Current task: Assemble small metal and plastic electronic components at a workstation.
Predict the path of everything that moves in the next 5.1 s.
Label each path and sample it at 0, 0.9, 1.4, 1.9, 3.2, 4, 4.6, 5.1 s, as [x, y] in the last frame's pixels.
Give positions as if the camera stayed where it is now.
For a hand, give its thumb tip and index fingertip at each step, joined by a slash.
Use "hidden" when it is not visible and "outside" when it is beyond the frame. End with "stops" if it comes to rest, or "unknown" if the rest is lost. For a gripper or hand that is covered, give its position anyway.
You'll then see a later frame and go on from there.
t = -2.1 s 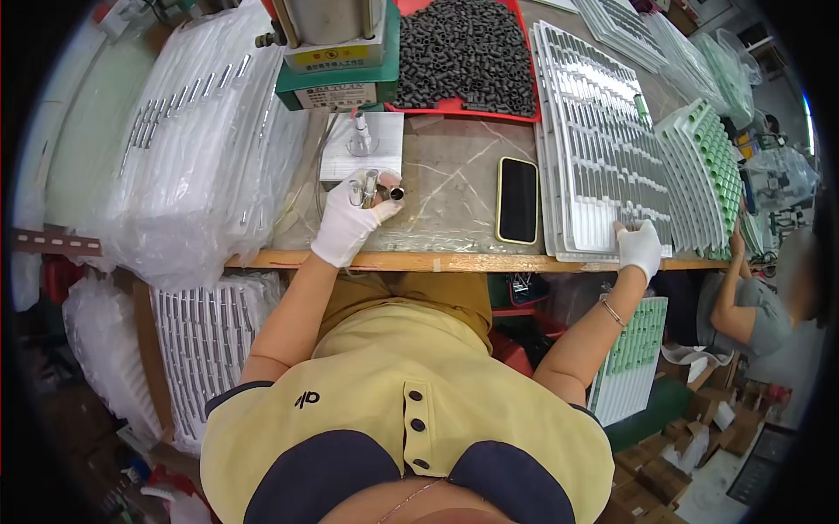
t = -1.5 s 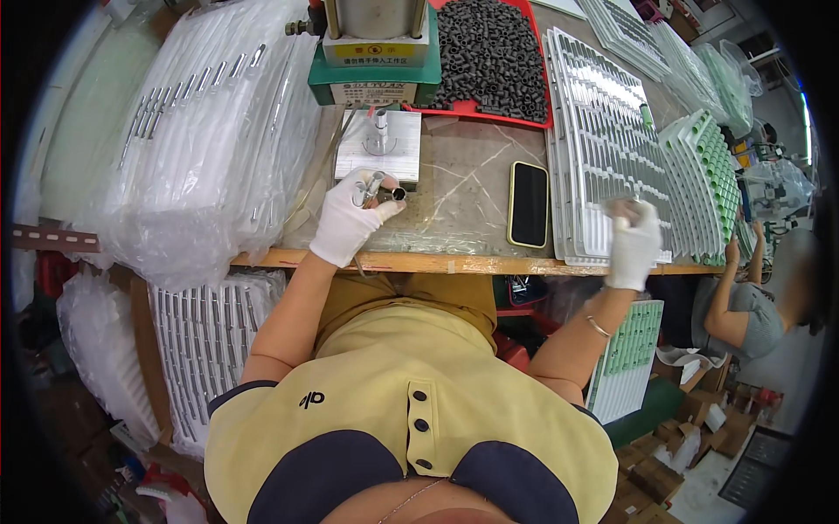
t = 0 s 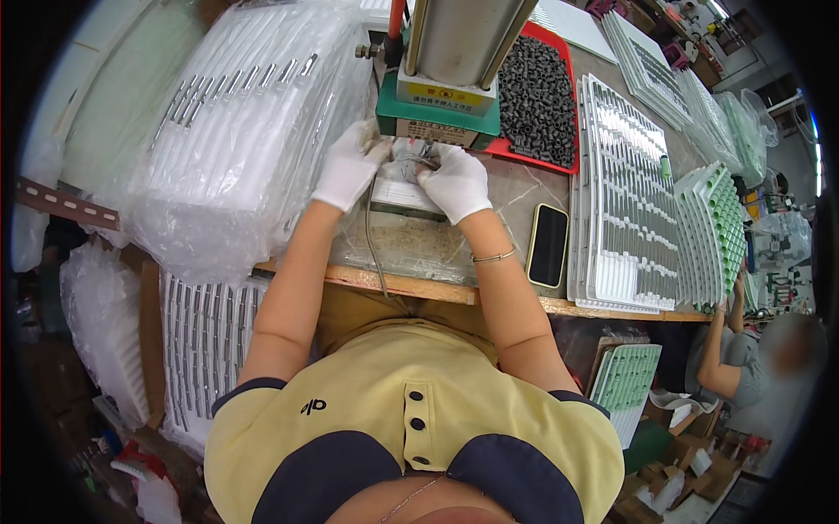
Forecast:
bunch of shiny metal tubes: [400, 156] [400, 248] [177, 106] [192, 179] [415, 236] [426, 224] [415, 228] [421, 223]
metal tweezers: [426, 160] [444, 234] [552, 175] hidden [519, 239] [637, 274] [478, 241] [474, 227]
small metal sleeve: hidden hidden hidden hidden hidden [642, 272] [460, 232] [458, 220]
left hand: [397, 143]/[392, 135] [404, 247]/[398, 236] [192, 122]/[177, 116] [222, 191]/[217, 170] [432, 250]/[424, 235] [448, 248]/[446, 228] [438, 249]/[433, 230] [446, 245]/[439, 227]
right hand: [422, 168]/[430, 158] [430, 244]/[434, 222] [557, 181]/[557, 176] [555, 167]/[553, 169] [532, 253]/[529, 246] [638, 267]/[639, 268] [460, 242]/[475, 227] [457, 227]/[466, 213]

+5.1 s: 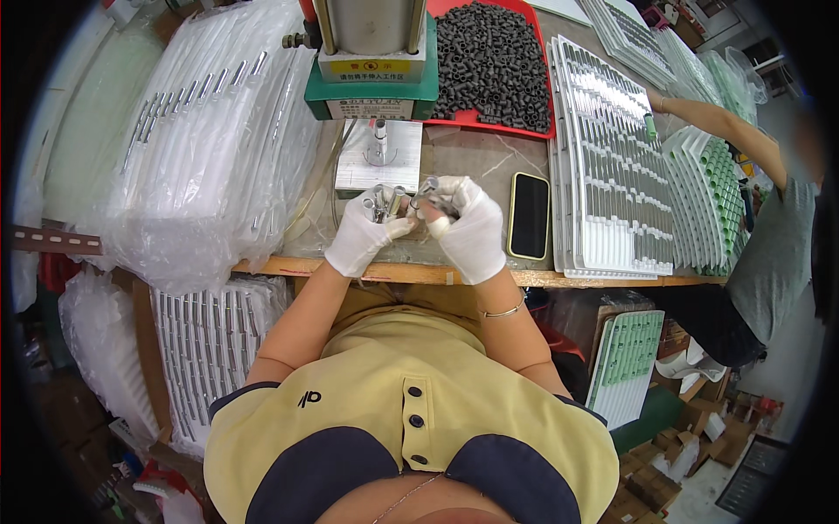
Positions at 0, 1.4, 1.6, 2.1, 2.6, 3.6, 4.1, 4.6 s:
bunch of shiny metal tubes: [387, 204] [373, 219] [364, 231] [110, 327] [198, 429] [207, 428] [196, 421] [179, 433]
metal tweezers: [440, 202] [418, 203] [420, 218] hidden hidden hidden hidden hidden
left hand: [415, 224]/[406, 207] [390, 232]/[373, 215] [367, 237]/[352, 220] [117, 321]/[120, 322] [207, 421]/[200, 425] [223, 437]/[202, 423] [194, 417]/[189, 421] [172, 431]/[172, 430]
right hand: [422, 204]/[430, 188] [400, 212]/[403, 200] [401, 226]/[408, 207] [468, 205]/[474, 199] [444, 197]/[448, 194] [447, 185]/[456, 189] stops

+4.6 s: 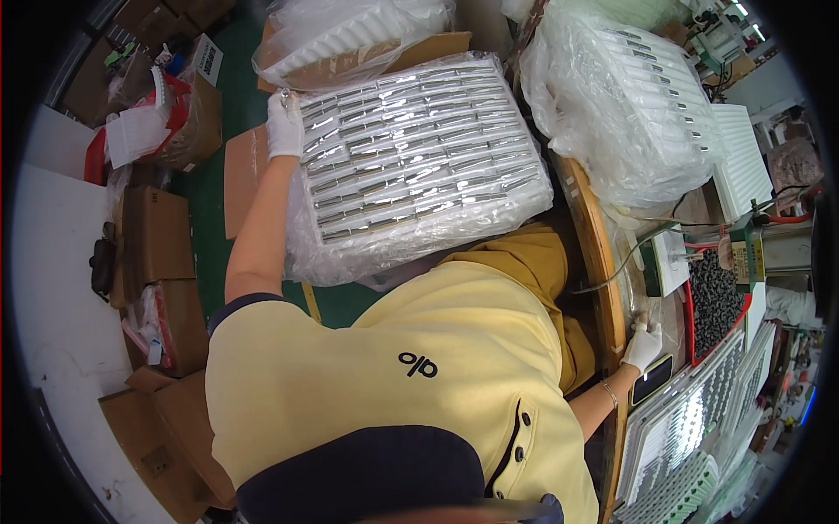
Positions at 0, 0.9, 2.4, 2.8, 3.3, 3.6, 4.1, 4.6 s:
bunch of shiny metal tubes: [288, 105] [325, 141] [308, 127] [315, 129] hidden hidden hidden hidden
plastic-wrapped white foam tray: [351, 39] [351, 39] [351, 39] [351, 39] [351, 39] [351, 39] [362, 2] outside
left hand: [294, 95]/[288, 95] [328, 137]/[322, 131] [318, 138]/[309, 134] [265, 131]/[273, 120] [342, 119]/[336, 104] [342, 120]/[340, 107] [377, 24]/[358, 11] outside

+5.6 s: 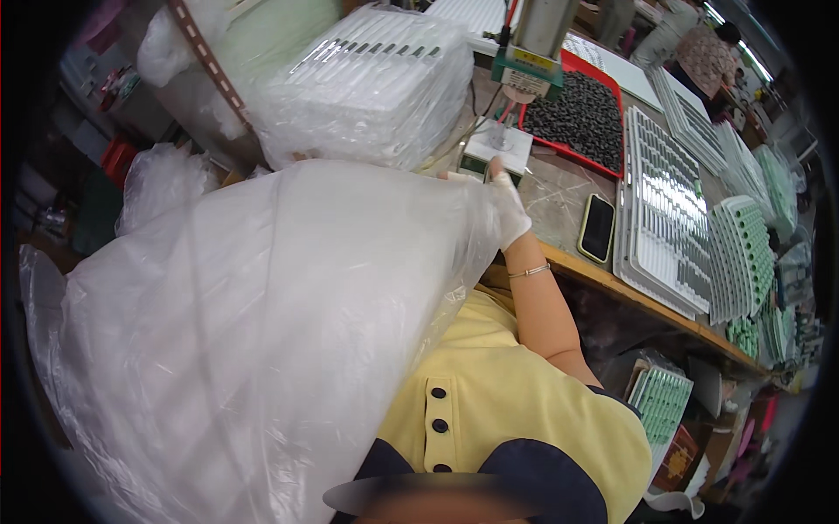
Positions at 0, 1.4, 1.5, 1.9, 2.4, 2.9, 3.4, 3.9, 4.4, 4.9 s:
metal tweezers: hidden hidden hidden [286, 165] [331, 218] [338, 210] [395, 215] [376, 278] [387, 259] [408, 264]
plastic-wrapped white foam tray: [256, 327] [424, 155] [405, 159] [156, 279] [271, 289] [265, 281] [273, 282] [271, 292] [283, 271] [283, 271]
shiny metal tube: hidden hidden hidden hidden hidden hidden hidden [319, 228] [325, 241] [249, 201]
left hand: [93, 194]/[110, 171] [323, 73]/[303, 82] [288, 69]/[274, 81] [49, 213]/[48, 222] [210, 257]/[194, 258] [296, 233]/[277, 220] [316, 252]/[292, 223] [329, 231]/[321, 216] [329, 239]/[327, 223] [252, 200]/[251, 193]
right hand: [466, 170]/[440, 174] [634, 156]/[659, 106] [611, 141]/[633, 90] [278, 175]/[267, 131] [337, 226]/[328, 210] [349, 217]/[349, 213] [390, 228]/[390, 201] [381, 286]/[370, 259] [389, 263]/[386, 242] [412, 267]/[405, 245]

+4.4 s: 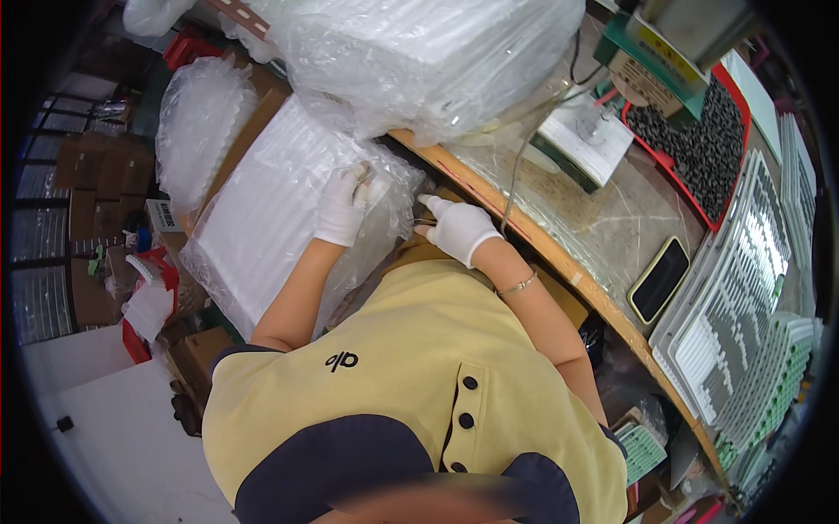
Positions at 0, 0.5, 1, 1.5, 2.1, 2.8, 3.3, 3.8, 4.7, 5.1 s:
metal tweezers: [422, 221] [438, 240] [463, 255] [474, 261] [494, 270] [689, 214] [680, 180] [667, 219] [700, 280] [708, 299]
shiny metal tube: [363, 179] [294, 116] [304, 117] [292, 119] [293, 112] hidden hidden [294, 117] stops
small bunch of shiny metal tubes: hidden hidden hidden hidden hidden outside outside [615, 178] [611, 208] [609, 208]
small black plastic insert: hidden hidden hidden hidden hidden hidden [674, 173] [654, 198] hidden hidden
left hand: [365, 182]/[366, 165] [297, 117]/[298, 108] [305, 135]/[300, 121] [284, 135]/[277, 124] [295, 121]/[283, 108] outside outside [608, 186]/[617, 174] [606, 221]/[618, 207] [601, 224]/[613, 210]
right hand: [421, 229]/[428, 200] [440, 248]/[444, 215] [461, 266]/[466, 227] [469, 271]/[476, 231] [490, 282]/[493, 241] [690, 219]/[692, 223] [691, 195]/[688, 196] [672, 237]/[677, 230] [707, 301]/[708, 303] [707, 304]/[708, 318]

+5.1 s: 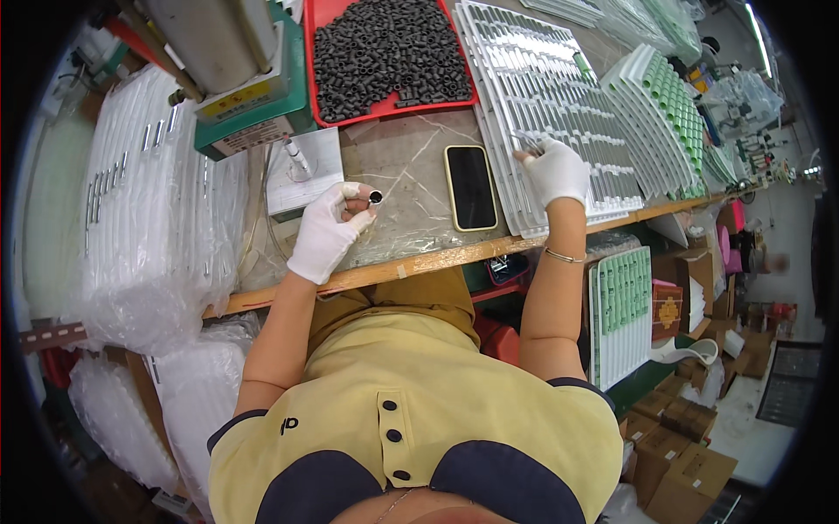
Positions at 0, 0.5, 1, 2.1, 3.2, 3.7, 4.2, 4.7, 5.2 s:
metal tweezers: [524, 151] [404, 184] [362, 196] [353, 211] [392, 103] [398, 105] [393, 132] [388, 165] [528, 136]
small bunch of shiny metal tubes: [367, 199] [347, 206] [330, 209] [323, 235] [141, 141] [323, 182] [323, 200] [348, 191] [347, 194]
small metal sleeve: [535, 145] [377, 179] [347, 193] hidden hidden hidden hidden hidden hidden
left hand: [374, 216]/[371, 197] [363, 212]/[359, 196] [349, 213]/[340, 195] [342, 247]/[328, 230] [149, 150]/[148, 149] [331, 190]/[324, 179] [338, 207]/[330, 200] [362, 195]/[351, 184] [364, 211]/[359, 196]
right hand: [526, 156]/[542, 161] [380, 187]/[387, 173] [354, 204]/[353, 184] [343, 222]/[341, 207] [401, 100]/[400, 102] [407, 104]/[405, 105] [406, 100]/[405, 99] [404, 165]/[400, 160] [532, 153]/[538, 148]

